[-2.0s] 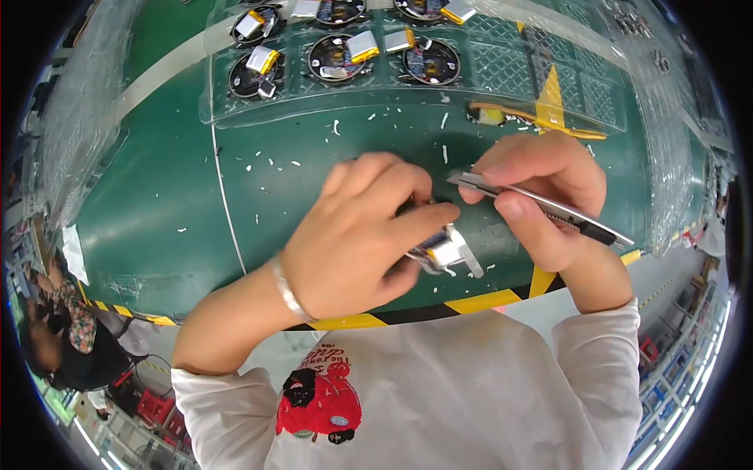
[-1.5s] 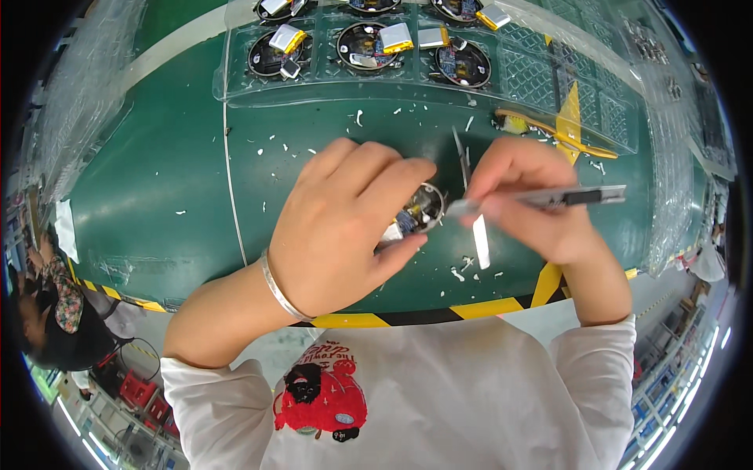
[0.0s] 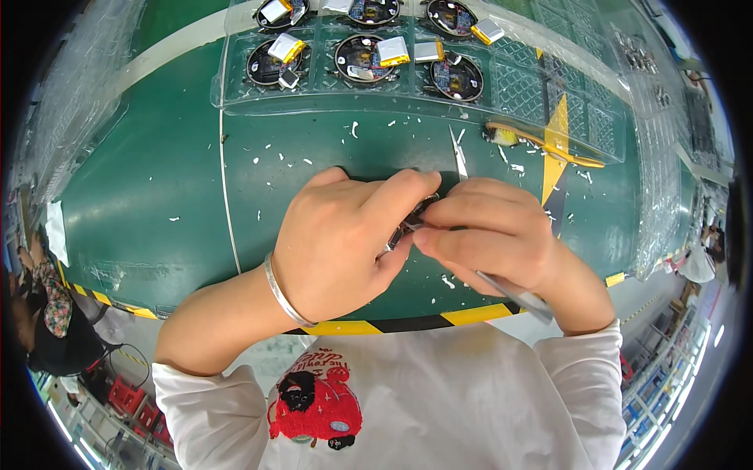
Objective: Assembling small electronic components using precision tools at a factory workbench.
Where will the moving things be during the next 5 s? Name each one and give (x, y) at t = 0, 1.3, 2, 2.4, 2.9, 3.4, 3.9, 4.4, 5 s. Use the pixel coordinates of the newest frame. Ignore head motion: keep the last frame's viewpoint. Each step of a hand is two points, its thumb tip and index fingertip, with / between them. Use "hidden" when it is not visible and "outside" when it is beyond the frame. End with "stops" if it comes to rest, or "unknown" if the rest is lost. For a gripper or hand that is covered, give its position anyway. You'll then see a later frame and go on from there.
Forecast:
slim silver utility knife: (482, 274) (467, 273) (466, 267) (469, 263) (468, 266) (470, 272) (458, 270) (479, 274) (455, 274)

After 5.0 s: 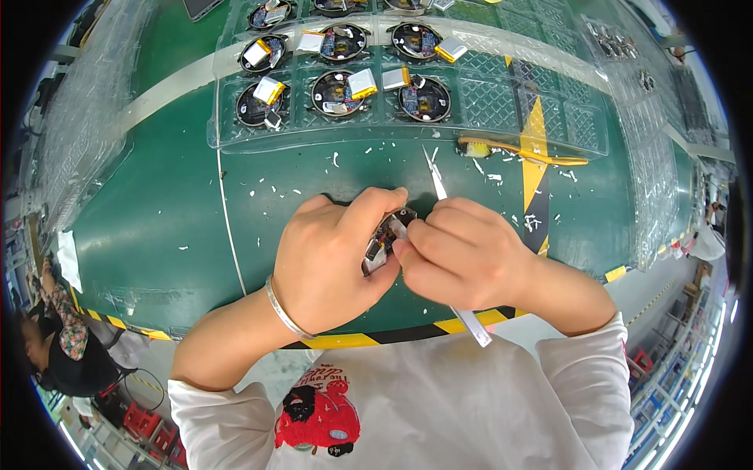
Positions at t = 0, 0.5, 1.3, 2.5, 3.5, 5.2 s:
open round smartwatch case with battery: (388, 236) (354, 239) (333, 237) hidden (381, 208) (381, 208)
slim silver utility knife: (441, 284) (421, 274) (399, 250) (391, 262) hidden hidden
left hand: (388, 249)/(400, 202) (367, 254)/(368, 209) (357, 243)/(347, 208) (342, 248)/(350, 202) unknown
right hand: (413, 254)/(418, 251) (386, 257)/(396, 250) (366, 253)/(375, 244) (358, 271)/(364, 260) unknown

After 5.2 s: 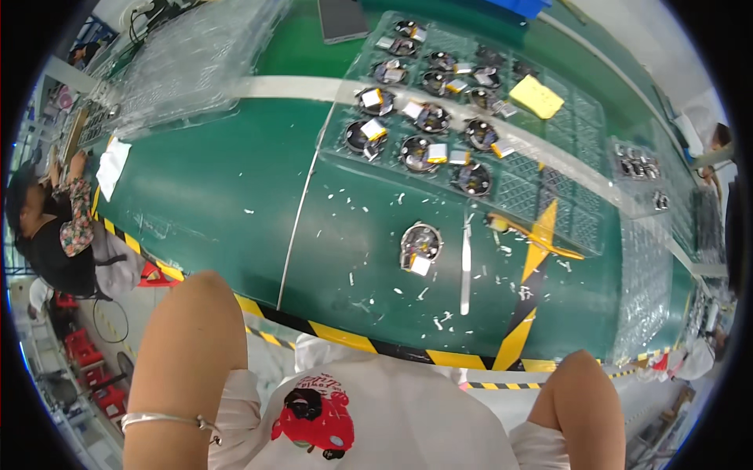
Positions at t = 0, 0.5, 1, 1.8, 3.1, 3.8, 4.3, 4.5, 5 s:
open round smartwatch case with battery: (421, 244) (421, 244) (432, 263) (433, 270) stops
slim silver utility knife: hidden (592, 286) (500, 293) (476, 295) (480, 291) (477, 301) (483, 293) (482, 292) (479, 303)

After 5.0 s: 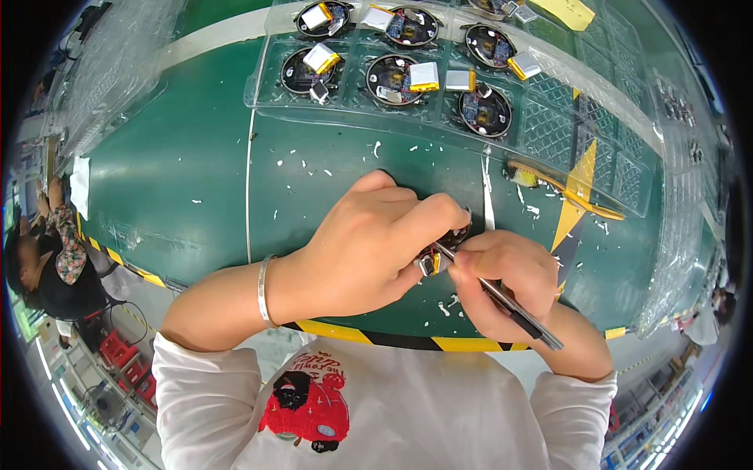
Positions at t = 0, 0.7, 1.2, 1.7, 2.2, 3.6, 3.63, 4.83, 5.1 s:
open round smartwatch case with battery: (442, 244) (442, 246) (441, 241) (443, 238) (440, 241) (386, 230) (387, 230) (443, 235) (443, 248)
slim silver utility knife: (499, 295) (499, 294) (505, 280) (502, 287) (502, 262) (461, 241) (461, 240) (524, 261) (509, 272)
left hand: (420, 251)/(454, 226) (415, 254)/(452, 225) (425, 254)/(454, 220) (424, 250)/(457, 216) (425, 253)/(457, 217) (391, 239)/(407, 210) (392, 239)/(407, 209) (425, 239)/(458, 206) (416, 250)/(451, 221)
right hand: (453, 264)/(466, 270) (453, 266)/(459, 267) (457, 260)/(463, 258) (456, 258)/(463, 256) (461, 260)/(470, 249) (414, 249)/(425, 240) (415, 248)/(426, 240) (466, 249)/(474, 239) (456, 259)/(466, 253)

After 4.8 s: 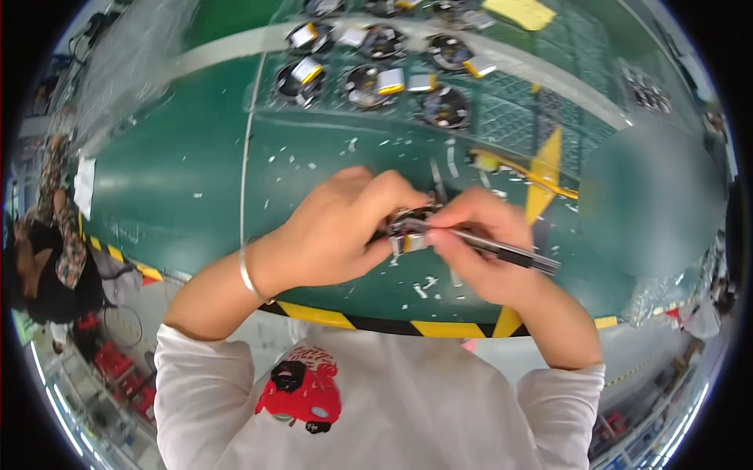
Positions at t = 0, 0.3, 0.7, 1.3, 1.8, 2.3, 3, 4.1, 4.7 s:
open round smartwatch case with battery: (411, 227) (411, 239) (416, 240) (419, 239) (418, 238) (417, 237) (423, 237) (371, 238) (360, 229)
slim silver utility knife: (486, 246) (472, 256) (483, 259) (479, 265) (479, 259) (477, 268) (485, 261) (441, 251) (433, 242)
left hand: (396, 233)/(420, 199) (389, 244)/(415, 213) (394, 244)/(422, 216) (395, 243)/(424, 216) (395, 240)/(424, 218) (396, 243)/(424, 218) (403, 240)/(425, 219) (374, 245)/(392, 220) (354, 237)/(367, 209)
right hand: (432, 238)/(437, 228) (423, 248)/(431, 241) (436, 247)/(439, 241) (431, 246)/(435, 241) (428, 245)/(436, 240) (431, 249)/(435, 245) (430, 253)/(435, 244) (400, 247)/(410, 242) (388, 245)/(400, 239)

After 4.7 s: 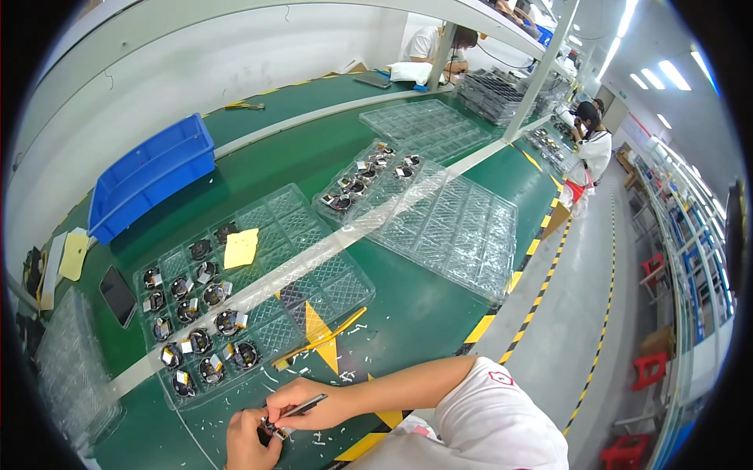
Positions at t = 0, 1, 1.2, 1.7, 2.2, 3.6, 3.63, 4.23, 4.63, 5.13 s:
left hand: (274, 434)/(263, 416) (278, 438)/(265, 417) (280, 438)/(267, 417) (280, 437)/(268, 414) (282, 435)/(270, 412) (280, 432)/(268, 409) (280, 432)/(268, 410) (278, 429)/(266, 405) stops

